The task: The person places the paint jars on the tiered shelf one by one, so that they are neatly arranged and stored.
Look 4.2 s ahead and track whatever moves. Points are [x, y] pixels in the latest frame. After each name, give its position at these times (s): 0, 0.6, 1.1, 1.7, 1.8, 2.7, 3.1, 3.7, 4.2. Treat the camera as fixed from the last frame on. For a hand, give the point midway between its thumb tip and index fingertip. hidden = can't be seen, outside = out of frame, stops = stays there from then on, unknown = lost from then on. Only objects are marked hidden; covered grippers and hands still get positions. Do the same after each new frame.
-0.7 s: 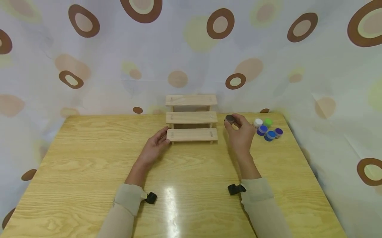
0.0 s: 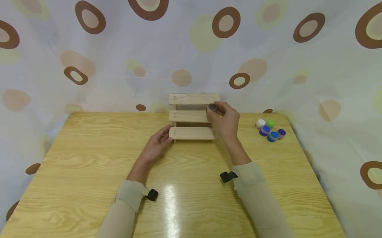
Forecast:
dark brown paint jar: [212, 108] [191, 96] [183, 93] stops
right hand: [213, 107] [193, 96] [186, 92] [185, 94] [186, 93] [201, 102] [206, 117] [218, 127] [231, 128]

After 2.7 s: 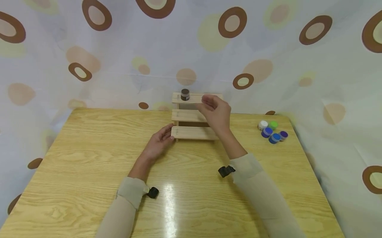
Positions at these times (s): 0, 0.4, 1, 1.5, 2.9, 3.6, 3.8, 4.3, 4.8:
right hand: [204, 102] [209, 117] [221, 127] [234, 128] [268, 138] [278, 139] [279, 139] [279, 136] [278, 136]

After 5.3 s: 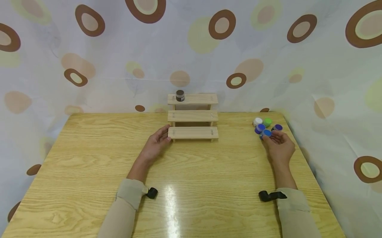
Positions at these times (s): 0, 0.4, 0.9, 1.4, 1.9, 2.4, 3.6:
light blue paint jar: [266, 134] [263, 134] [251, 132] [241, 130] [233, 124] [230, 115] [196, 95]
right hand: [269, 133] [265, 133] [254, 131] [244, 128] [237, 123] [234, 114] [200, 95]

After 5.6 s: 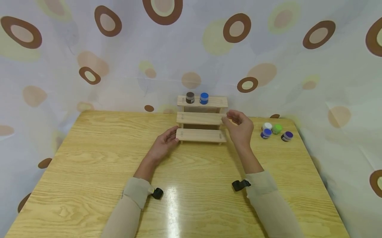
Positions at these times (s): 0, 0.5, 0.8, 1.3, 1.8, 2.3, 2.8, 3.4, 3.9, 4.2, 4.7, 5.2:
dark blue paint jar: [266, 134] [266, 134] [266, 134] [266, 134] [266, 134] [266, 134] [267, 132] [268, 131] [268, 131] [264, 129] [251, 127] [242, 113]
right hand: [229, 114] [238, 122] [245, 127] [252, 132] [259, 135] [265, 135] [268, 133] [269, 129] [268, 128] [264, 127] [254, 125] [246, 111]

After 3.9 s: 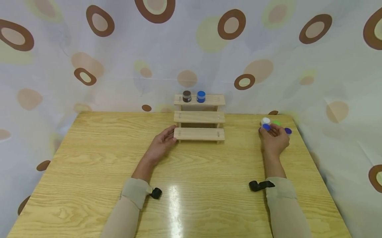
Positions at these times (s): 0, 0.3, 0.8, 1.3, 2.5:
dark blue paint jar: [266, 128] [262, 127] [249, 125] [239, 111] [216, 96]
right hand: [266, 125] [262, 125] [252, 122] [243, 108] [219, 95]

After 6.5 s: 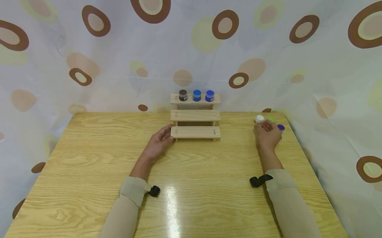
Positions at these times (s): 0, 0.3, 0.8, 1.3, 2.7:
white paint jar: [259, 120] [259, 119] [257, 119] [253, 118] [205, 110]
right hand: [261, 121] [261, 119] [259, 118] [256, 117] [209, 110]

